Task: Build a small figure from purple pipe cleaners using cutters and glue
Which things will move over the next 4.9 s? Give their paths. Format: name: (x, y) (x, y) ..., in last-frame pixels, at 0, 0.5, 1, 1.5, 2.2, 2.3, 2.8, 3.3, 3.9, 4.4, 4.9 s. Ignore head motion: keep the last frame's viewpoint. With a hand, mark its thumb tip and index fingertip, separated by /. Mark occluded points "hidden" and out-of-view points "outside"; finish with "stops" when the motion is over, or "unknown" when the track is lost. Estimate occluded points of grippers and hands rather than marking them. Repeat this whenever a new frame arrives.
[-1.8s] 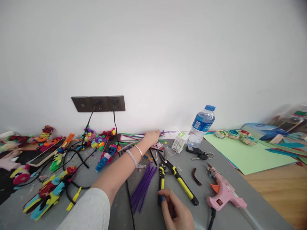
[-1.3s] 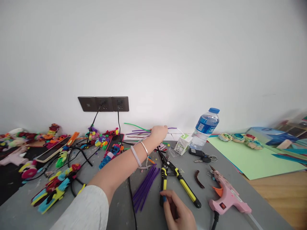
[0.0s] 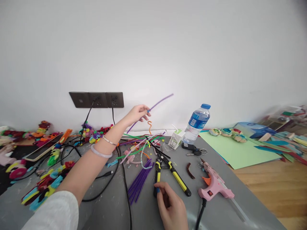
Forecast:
long purple pipe cleaner: (149, 111) (124, 131) (120, 134) (110, 136) (132, 151) (132, 150) (130, 140) (128, 144) (135, 131) (130, 131) (133, 133)
left hand: (148, 112)/(150, 111) (126, 133)/(128, 133) (123, 137)/(123, 137) (113, 136)/(113, 138) (133, 150)/(134, 153) (133, 150)/(135, 154) (119, 139)/(119, 142) (110, 137)/(113, 137) (126, 145)/(126, 138) (131, 148)/(133, 146) (135, 153)/(138, 147)
right hand: (159, 189)/(154, 190) (158, 189)/(155, 189) (154, 170)/(149, 166) (124, 147)/(127, 150) (150, 135)/(145, 137) (149, 135)/(145, 142) (146, 142)/(142, 136) (141, 151)/(141, 151) (139, 150)/(139, 148) (137, 148)/(138, 147) (135, 151)/(132, 147)

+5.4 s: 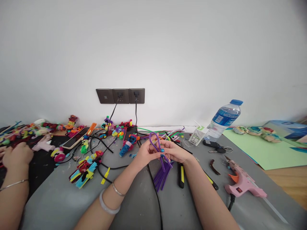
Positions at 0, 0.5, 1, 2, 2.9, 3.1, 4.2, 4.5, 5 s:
long purple pipe cleaner: (154, 137) (155, 139) (156, 140) (164, 132) (169, 135) (170, 136) (170, 137) (172, 139) (167, 139)
left hand: (165, 155)/(161, 135) (165, 158)/(160, 135) (165, 158)/(158, 135) (160, 148)/(159, 144) (160, 148)/(154, 147) (156, 146)/(153, 146) (154, 146)/(157, 146) (157, 146)/(155, 144) (153, 145)/(151, 140)
right hand: (160, 151)/(155, 147) (158, 152)/(155, 150) (157, 154)/(157, 153) (161, 139)/(159, 138) (161, 140)/(162, 139) (161, 139)/(163, 139) (162, 138)/(164, 139) (164, 140)/(166, 142) (176, 132)/(178, 135)

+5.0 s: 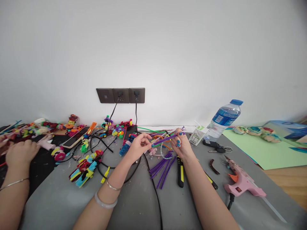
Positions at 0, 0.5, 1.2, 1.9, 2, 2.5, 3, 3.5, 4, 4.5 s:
long purple pipe cleaner: (166, 139) (164, 143) (164, 142) (166, 145) (166, 145) (167, 148) (169, 152) (170, 155) (165, 146) (170, 163)
yellow and black cutters: (188, 164) (188, 164) (190, 165) (211, 199) (202, 196) (199, 185) (199, 189) (202, 191) (222, 192) (204, 187)
left hand: (153, 145)/(151, 140) (153, 152)/(155, 152) (149, 147)/(152, 147) (151, 148)/(153, 148) (150, 149)/(154, 149) (150, 150)/(154, 150) (152, 151)/(156, 153) (154, 154)/(157, 156) (151, 152)/(153, 150) (156, 171)/(158, 169)
right hand: (176, 131)/(178, 135) (173, 130)/(172, 134) (179, 173)/(190, 158) (238, 218)/(199, 196) (219, 207)/(189, 191) (219, 196)/(189, 179) (206, 196)/(187, 180) (206, 195)/(189, 183) (224, 193)/(207, 179) (200, 186)/(189, 174)

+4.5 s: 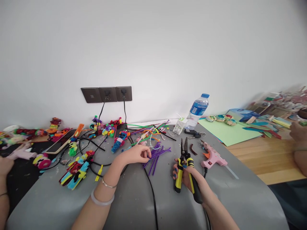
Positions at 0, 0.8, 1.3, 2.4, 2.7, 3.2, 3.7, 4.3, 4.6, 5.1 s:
long purple pipe cleaner: hidden hidden (148, 129) (104, 88) (169, 143) (181, 152) (156, 130) (156, 138) (157, 140) (160, 143)
yellow and black cutters: (186, 165) hidden hidden (176, 158) stops
left hand: (148, 161)/(150, 159) (135, 141)/(140, 134) (134, 138)/(139, 130) (115, 123)/(114, 124) (143, 142)/(143, 141) (143, 140)/(141, 140) (154, 151)/(155, 154) (162, 161)/(165, 165) (162, 162)/(161, 169) (162, 163)/(156, 172)

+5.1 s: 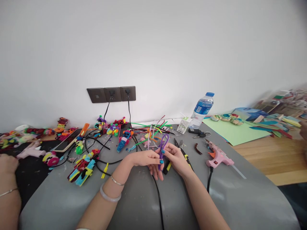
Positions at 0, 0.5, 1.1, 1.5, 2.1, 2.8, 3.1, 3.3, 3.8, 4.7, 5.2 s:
long purple pipe cleaner: (164, 142) (161, 157) (159, 163) (158, 164) (161, 159) (162, 145) (155, 141) (155, 140) (158, 139) (162, 141) (167, 143)
yellow and black cutters: (178, 157) (178, 157) (178, 157) (178, 157) (178, 157) (179, 156) (177, 156) (179, 157) (181, 156) (194, 161) (189, 161)
left hand: (167, 161)/(160, 170) (162, 172)/(157, 184) (158, 175)/(150, 185) (155, 174)/(147, 182) (156, 173)/(151, 181) (167, 158)/(162, 166) (159, 151)/(157, 157) (159, 150)/(158, 156) (160, 150)/(159, 156) (161, 151)/(159, 158) (162, 154)/(157, 160)
right hand: (161, 151)/(162, 150) (162, 149)/(161, 146) (164, 145)/(164, 155) (165, 145)/(167, 156) (185, 152)/(185, 149) (169, 166)/(177, 151) (172, 165)/(180, 151) (169, 167)/(178, 150) (186, 171)/(184, 152) (205, 162)/(177, 148) (198, 161)/(179, 164)

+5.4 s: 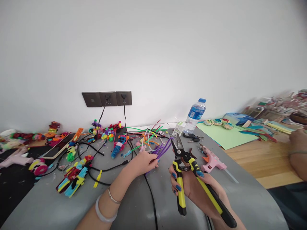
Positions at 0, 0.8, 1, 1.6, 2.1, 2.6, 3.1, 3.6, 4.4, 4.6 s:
long purple pipe cleaner: (164, 148) (158, 146) (158, 147) (157, 146) hidden hidden hidden hidden hidden hidden
yellow and black cutters: (185, 167) (182, 173) (182, 174) (194, 163) (184, 165) (179, 165) (184, 165) (176, 149) (171, 145) (169, 140)
bunch of short purple pipe cleaners: (155, 155) (155, 155) (155, 155) (155, 155) (155, 155) (155, 155) (156, 156) (146, 144) (151, 144) (151, 145)
left hand: (158, 161)/(152, 167) (149, 151)/(150, 157) (149, 150)/(151, 156) (150, 154)/(151, 160) (146, 150)/(148, 150) (146, 151)/(146, 148) (153, 162)/(153, 156) (144, 149)/(146, 149) (144, 147)/(147, 144) (144, 148)/(147, 144)
right hand: (196, 168)/(176, 172) (182, 180)/(170, 156) (183, 183)/(170, 156) (196, 163)/(185, 148) (181, 163)/(182, 155) (178, 164)/(185, 153) (187, 164)/(184, 154) (180, 148)/(175, 140) (161, 153)/(163, 142) (163, 149)/(163, 140)

